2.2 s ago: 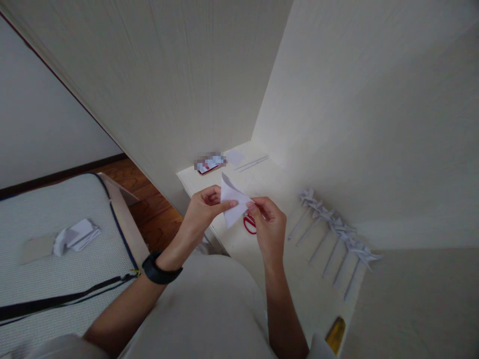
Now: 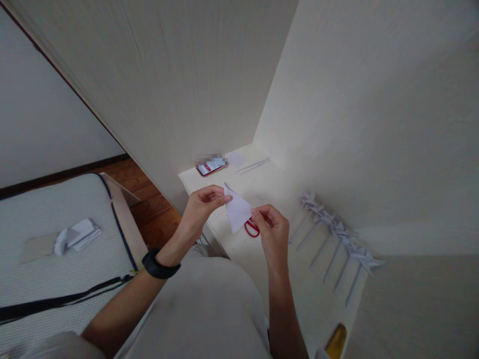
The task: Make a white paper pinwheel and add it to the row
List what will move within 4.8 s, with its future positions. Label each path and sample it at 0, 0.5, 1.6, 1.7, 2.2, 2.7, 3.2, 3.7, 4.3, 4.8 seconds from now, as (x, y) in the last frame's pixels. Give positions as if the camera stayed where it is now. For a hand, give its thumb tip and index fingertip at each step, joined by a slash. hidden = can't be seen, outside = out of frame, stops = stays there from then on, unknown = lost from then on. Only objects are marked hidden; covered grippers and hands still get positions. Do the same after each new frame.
white paper sheet: (237, 209) (243, 211) (250, 207) (250, 206) (251, 204) (251, 204) (252, 205) (253, 205) (256, 202) (257, 200)
left hand: (233, 197)/(227, 197) (233, 194)/(230, 191) (245, 208)/(241, 210) (244, 207)/(240, 210) (245, 211)/(241, 213) (246, 213)/(241, 215) (250, 218)/(243, 220) (251, 221)/(244, 222) stops
right hand: (252, 209)/(252, 216) (258, 209)/(256, 216) (266, 206)/(264, 213) (265, 206)/(264, 214) (267, 204)/(266, 214) (269, 203)/(267, 214) (269, 202)/(268, 213) (270, 201)/(269, 211) (274, 202)/(273, 210) (275, 200)/(274, 209)

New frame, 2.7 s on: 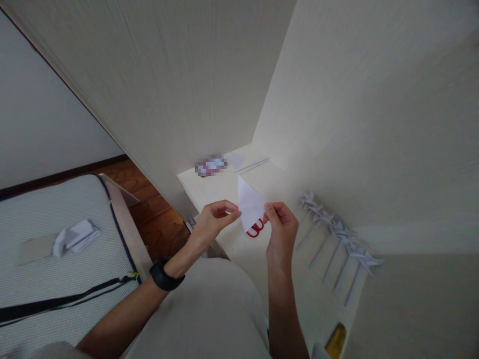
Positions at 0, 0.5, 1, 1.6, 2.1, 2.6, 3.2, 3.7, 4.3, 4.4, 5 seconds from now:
white paper sheet: (249, 203) (251, 204) (252, 205) (254, 202) (256, 200) (257, 199) (258, 198) (246, 207) (238, 211) (238, 213) (240, 221)
left hand: (244, 213)/(239, 215) (249, 217)/(241, 220) (249, 221)/(243, 222) (249, 222)/(242, 222) (249, 223)/(244, 222) (251, 226)/(245, 224) (249, 225)/(246, 216) (241, 208)/(236, 213) (233, 209)/(228, 213) (232, 212)/(229, 217) (233, 220)/(236, 223)
right hand: (267, 203)/(266, 213) (267, 202)/(266, 212) (268, 201)/(267, 211) (272, 201)/(271, 210) (273, 200)/(272, 209) (276, 200)/(275, 208) (275, 201)/(275, 209) (262, 207)/(262, 216) (262, 211)/(261, 213) (265, 210)/(265, 209) (246, 219)/(243, 221)

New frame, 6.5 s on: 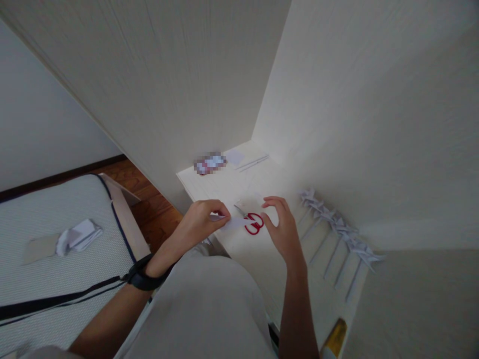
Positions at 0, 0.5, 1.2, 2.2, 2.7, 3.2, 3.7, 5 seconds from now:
white paper sheet: (235, 222) (234, 223) (232, 225) (249, 226) (244, 226) (255, 221) (244, 226) (263, 218)
left hand: (227, 217)/(229, 222) (229, 218)/(233, 220) (228, 216)/(230, 220) (213, 214)/(213, 218) (244, 220)/(245, 224) (213, 212)/(212, 215) (242, 218)/(241, 221) (202, 205)/(200, 208)
right hand: (264, 213)/(261, 209) (244, 215)/(242, 218) (247, 213)/(246, 216) (272, 217)/(272, 222) (253, 217)/(252, 221) (278, 212)/(279, 215) (261, 214)/(261, 218) (282, 215)/(283, 217)

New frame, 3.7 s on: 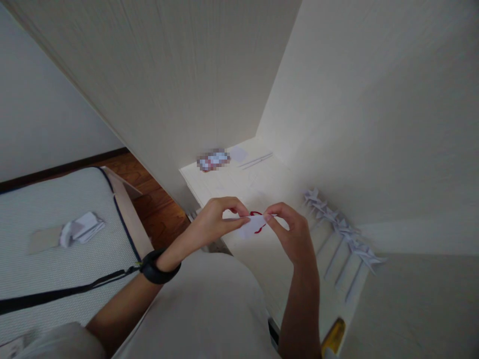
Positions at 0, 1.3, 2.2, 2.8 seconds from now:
white paper sheet: (250, 225) (268, 218) (242, 220) (243, 221)
left hand: (248, 218)/(247, 221) (207, 203)/(204, 206) (238, 215)/(239, 219) (239, 215)/(241, 220)
right hand: (267, 214)/(267, 218) (289, 216)/(289, 218) (248, 216)/(246, 217) (249, 216)/(245, 217)

